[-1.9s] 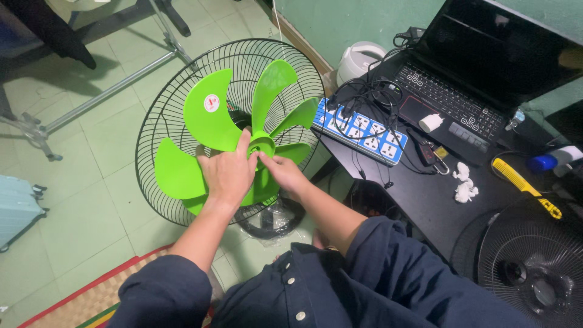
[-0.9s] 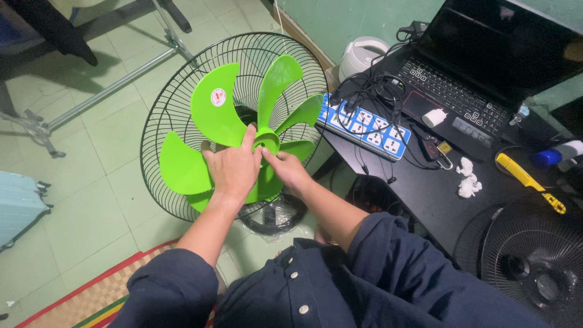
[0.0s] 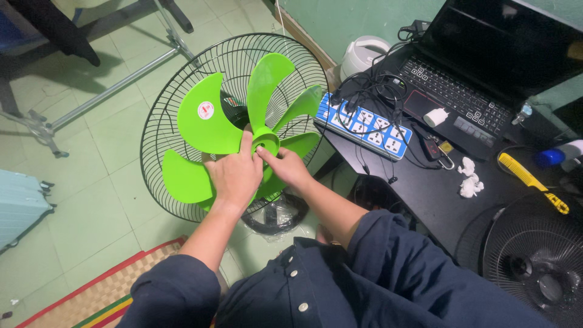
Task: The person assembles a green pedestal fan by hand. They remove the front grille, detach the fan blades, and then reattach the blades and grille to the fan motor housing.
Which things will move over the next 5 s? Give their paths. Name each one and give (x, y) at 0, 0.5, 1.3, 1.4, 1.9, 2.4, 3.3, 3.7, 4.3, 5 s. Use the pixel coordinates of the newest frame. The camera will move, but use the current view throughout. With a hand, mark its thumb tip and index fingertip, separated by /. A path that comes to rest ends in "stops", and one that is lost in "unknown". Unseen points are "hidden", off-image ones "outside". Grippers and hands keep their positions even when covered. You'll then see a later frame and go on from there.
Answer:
green plastic fan blade: (264, 145) (263, 146) (263, 147) (262, 147) (262, 149) (266, 152) (281, 171) (377, 186) outside outside
left hand: (258, 153)/(249, 129) (257, 161)/(246, 136) (257, 164)/(243, 140) (257, 164)/(242, 141) (260, 169)/(240, 146) (268, 175)/(238, 150) (287, 195)/(254, 173) (372, 218)/(341, 176) (568, 257)/(572, 205) (557, 294)/(563, 258)
right hand: (260, 150)/(265, 154) (259, 153)/(267, 153) (258, 153)/(268, 147) (258, 153)/(269, 147) (260, 154)/(275, 149) (265, 156)/(283, 149) (295, 174)/(308, 167) (401, 193)/(407, 194) outside (582, 312)/(577, 324)

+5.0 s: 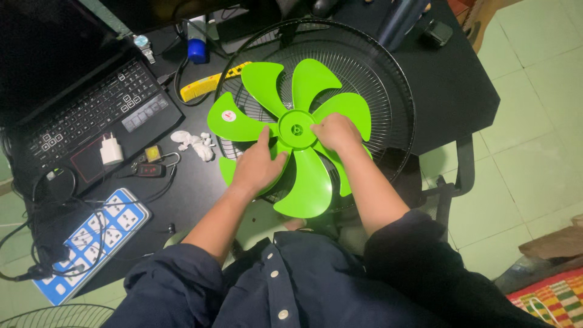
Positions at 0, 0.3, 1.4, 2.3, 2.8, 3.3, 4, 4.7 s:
green plastic fan blade: (296, 129) (292, 131) (262, 169) stops
left hand: (285, 155)/(263, 126) (275, 155)/(260, 132) outside outside outside outside outside outside
right hand: (312, 129)/(323, 133) (306, 124)/(318, 121) outside outside outside outside outside outside

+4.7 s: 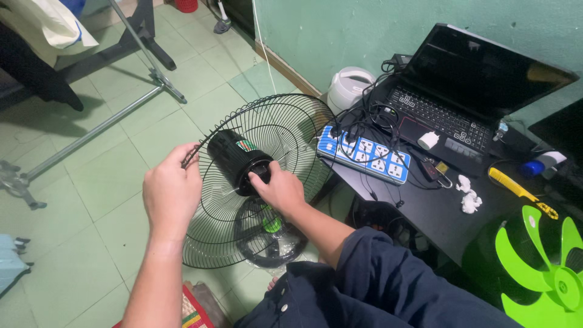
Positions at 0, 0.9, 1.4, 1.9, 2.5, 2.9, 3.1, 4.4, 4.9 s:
right hand: (251, 175)/(271, 172) (252, 177)/(270, 181) (253, 178)/(272, 182) (249, 183)/(269, 185) (249, 182)/(270, 188) (251, 180)/(270, 188) (250, 179)/(269, 185) (253, 176)/(269, 177) (255, 174)/(269, 179)

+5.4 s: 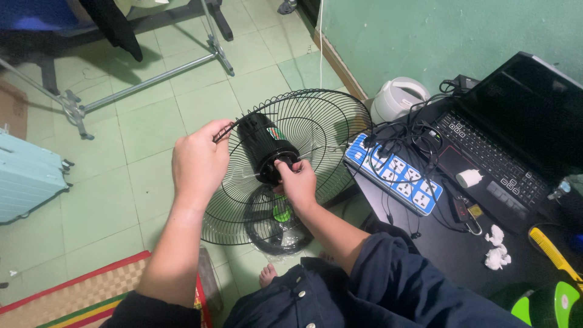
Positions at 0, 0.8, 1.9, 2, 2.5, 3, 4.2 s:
black wire rear fan grille: (281, 165) (269, 163) stops
black plastic grille lock nut: (284, 165) (275, 166) (271, 169) stops
left hand: (225, 133)/(228, 123) (272, 172)/(272, 176) (266, 163)/(272, 182) (265, 163)/(272, 182) (266, 164)/(269, 183) (265, 166)/(267, 184) (261, 169)/(274, 182)
right hand: (278, 161)/(290, 169) (282, 156)/(268, 175) stops

